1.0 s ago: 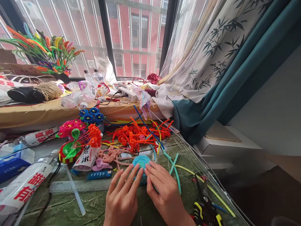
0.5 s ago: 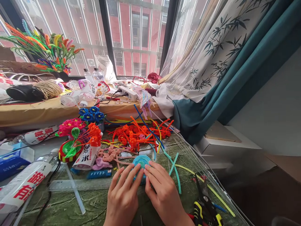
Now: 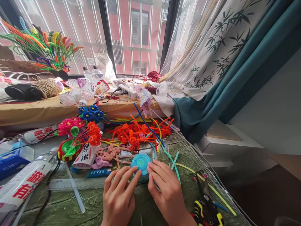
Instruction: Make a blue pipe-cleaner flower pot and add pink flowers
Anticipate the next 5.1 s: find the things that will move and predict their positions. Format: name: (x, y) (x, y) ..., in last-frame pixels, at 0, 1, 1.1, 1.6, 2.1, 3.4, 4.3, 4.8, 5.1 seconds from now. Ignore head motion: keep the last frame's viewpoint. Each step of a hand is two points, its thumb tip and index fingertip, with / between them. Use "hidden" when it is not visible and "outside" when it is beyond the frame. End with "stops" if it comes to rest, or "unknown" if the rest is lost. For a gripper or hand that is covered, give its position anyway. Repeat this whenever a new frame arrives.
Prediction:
blue coiled pipe-cleaner disc: (141, 164) (142, 165) (142, 166) (142, 165) (142, 171) (141, 173) (144, 175) (139, 177) (139, 180)
blue pipe-cleaner pot with white stuffing: hidden hidden hidden (143, 176) (147, 177) (143, 178) (145, 181) (141, 183) (140, 186)
left hand: (127, 182)/(140, 173) (128, 184)/(143, 177) (129, 185)/(145, 179) (126, 179)/(141, 171) (139, 177)/(132, 154) (143, 176)/(137, 160) (144, 174)/(141, 160) (135, 171)/(137, 157) (137, 173)/(140, 159)
right hand: (153, 175)/(145, 169) (151, 179)/(144, 175) (151, 179)/(144, 177) (145, 177)/(150, 157) (147, 183)/(147, 159) (148, 184)/(145, 161) (150, 188)/(146, 161) (149, 185)/(144, 164) (149, 188)/(144, 166)

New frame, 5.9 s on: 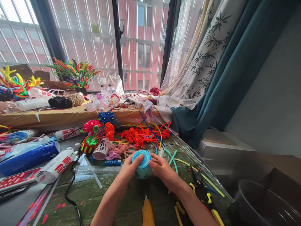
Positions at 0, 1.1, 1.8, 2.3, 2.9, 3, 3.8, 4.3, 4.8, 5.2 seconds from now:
blue coiled pipe-cleaner disc: (141, 159) (149, 152) (152, 154) (149, 150) (147, 147) (145, 146) (148, 155) (151, 153) stops
blue pipe-cleaner pot with white stuffing: (142, 170) (155, 158) (156, 159) (151, 159) (151, 157) (151, 156) (153, 159) (154, 159) (153, 161) (152, 162)
left hand: (143, 153)/(145, 154) (143, 162)/(150, 153) (140, 159)/(154, 158) (139, 154)/(144, 149) (137, 152)/(142, 149) (135, 152)/(139, 147) (153, 167)/(159, 159) (151, 161)/(149, 144) (152, 163)/(147, 147) (153, 161)/(147, 147)
right hand: (147, 162)/(143, 156) (148, 163)/(155, 146) (151, 170)/(153, 145) (153, 173)/(150, 146) (153, 171)/(151, 145) (152, 170)/(151, 145) (148, 171)/(151, 149) (152, 169)/(152, 145) (150, 168)/(152, 146) (150, 169)/(152, 146)

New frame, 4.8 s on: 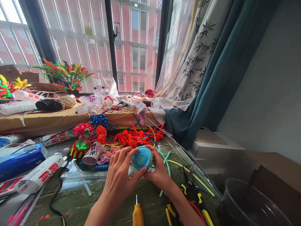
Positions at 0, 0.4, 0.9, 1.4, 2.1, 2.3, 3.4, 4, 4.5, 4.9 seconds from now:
blue pipe-cleaner pot with white stuffing: (143, 164) (143, 165) (140, 169) (139, 170) (137, 168) (137, 168) (140, 167) (143, 163) stops
left hand: (143, 167)/(137, 151) (144, 165)/(138, 150) (138, 162)/(139, 148) (138, 162)/(143, 151) (145, 167)/(141, 149) (146, 168)/(142, 150) (137, 164)/(139, 154) (137, 164)/(139, 156) (132, 161)/(138, 153) (128, 165)/(140, 158)
right hand: (141, 172)/(143, 149) (140, 173)/(143, 149) (144, 179)/(138, 152) (144, 177)/(141, 150) (146, 175)/(143, 151) (151, 161)/(143, 150) (145, 156)/(144, 151) (137, 170)/(142, 151) stops

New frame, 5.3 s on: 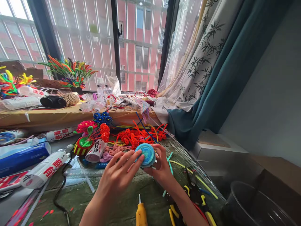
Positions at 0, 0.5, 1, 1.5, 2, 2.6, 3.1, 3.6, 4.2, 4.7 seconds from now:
blue coiled pipe-cleaner disc: (144, 154) (144, 154) (144, 154) (145, 154) (146, 154) (145, 151) (145, 153) (144, 159) (142, 166) outside
blue pipe-cleaner pot with white stuffing: (149, 160) (151, 158) (152, 158) (151, 159) (151, 158) (151, 156) (151, 158) (146, 162) (143, 162) (120, 211)
left hand: (134, 166)/(144, 158) (138, 175)/(145, 162) (140, 172)/(145, 162) (142, 173)/(148, 164) (140, 166)/(147, 159) (140, 159)/(145, 154) (143, 163)/(148, 157) (138, 154)/(139, 145) (141, 153)/(142, 150) (108, 205)/(114, 172)
right hand: (144, 170)/(152, 148) (142, 168)/(154, 147) (143, 167)/(154, 147) (143, 166)/(152, 150) (143, 167)/(153, 151) (144, 167)/(153, 148) (144, 167)/(152, 149) (144, 174)/(150, 153) (145, 175)/(148, 149) outside/(133, 177)

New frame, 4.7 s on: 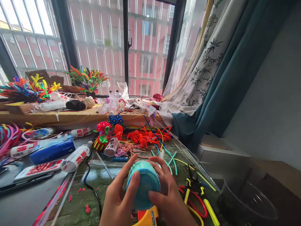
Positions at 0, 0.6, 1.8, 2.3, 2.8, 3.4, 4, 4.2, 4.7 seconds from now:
blue coiled pipe-cleaner disc: (143, 190) (140, 160) (138, 155) (137, 155) (137, 153) (137, 155) (124, 146) (130, 156) (130, 180)
blue pipe-cleaner pot with white stuffing: (143, 178) (140, 157) (139, 158) (139, 159) (142, 158) (143, 158) (144, 153) (144, 151) (138, 157)
left hand: (137, 172)/(135, 157) (140, 152)/(138, 148) (139, 156)/(137, 146) (139, 156)/(138, 148) (137, 154)/(136, 146) (141, 156)/(138, 145) (125, 149)/(125, 146) (131, 157)/(131, 152) (138, 152)/(138, 148)
right hand: (148, 195)/(149, 160) (142, 153)/(141, 149) (138, 156)/(139, 147) (140, 153)/(138, 149) (134, 164)/(140, 148) (138, 165)/(140, 146) unknown

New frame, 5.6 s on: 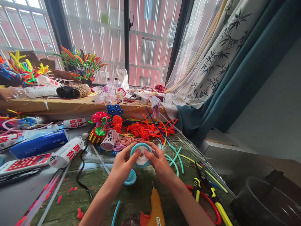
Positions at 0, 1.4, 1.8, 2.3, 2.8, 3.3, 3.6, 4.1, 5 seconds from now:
blue pipe-cleaner pot with white stuffing: (142, 155) (140, 159) (140, 159) (140, 165) (139, 165) (138, 160) (139, 155) (138, 157) (137, 157)
left hand: (143, 149)/(140, 143) (147, 159)/(143, 147) (146, 159)/(143, 150) (146, 167)/(144, 151) (146, 157)/(144, 149) (141, 150)/(139, 145) (145, 154)/(140, 144) (145, 155)/(141, 147) (143, 153)/(139, 148)
right hand: (144, 152)/(141, 143) (139, 175)/(137, 146) (138, 175)/(136, 146) (141, 182)/(134, 149) (141, 181)/(133, 150) (138, 178)/(138, 143) (139, 170)/(140, 142) (140, 173)/(138, 145) (139, 175)/(137, 146)

